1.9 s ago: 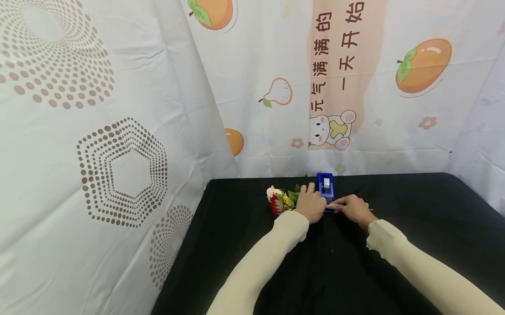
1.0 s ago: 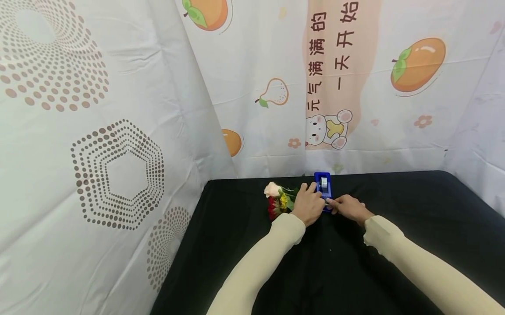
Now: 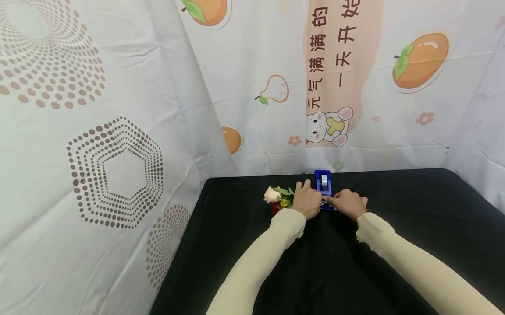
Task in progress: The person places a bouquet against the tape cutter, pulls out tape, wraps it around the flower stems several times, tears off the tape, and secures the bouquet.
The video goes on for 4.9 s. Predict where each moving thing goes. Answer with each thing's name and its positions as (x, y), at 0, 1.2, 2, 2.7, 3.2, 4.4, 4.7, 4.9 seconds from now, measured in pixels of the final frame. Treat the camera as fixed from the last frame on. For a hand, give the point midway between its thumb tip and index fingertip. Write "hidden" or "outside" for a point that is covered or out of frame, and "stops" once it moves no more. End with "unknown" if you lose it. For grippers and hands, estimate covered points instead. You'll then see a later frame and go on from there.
bouquet of red, yellow and pink flowers: (289, 199) (290, 198) (290, 197) (292, 195) (298, 193) (309, 190) (312, 189) (317, 188)
left hand: (324, 206) (325, 204) (326, 205) (332, 212) (332, 213) (334, 214) (333, 212) (329, 210)
right hand: (335, 203) (334, 200) (336, 201) (339, 210) (338, 219) (332, 224) (331, 221) (334, 216)

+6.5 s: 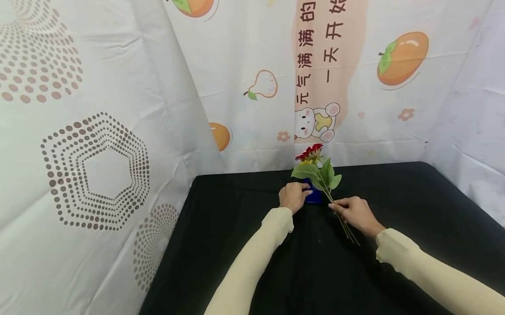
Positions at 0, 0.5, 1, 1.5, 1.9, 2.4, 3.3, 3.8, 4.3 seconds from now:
bouquet of red, yellow and pink flowers: (320, 179) (327, 176) (337, 176) (347, 177) (355, 177) (367, 178) (385, 180) (391, 185) (391, 188)
right hand: (336, 207) (342, 204) (353, 204) (362, 205) (371, 205) (381, 207) (400, 209) (405, 213) (406, 217)

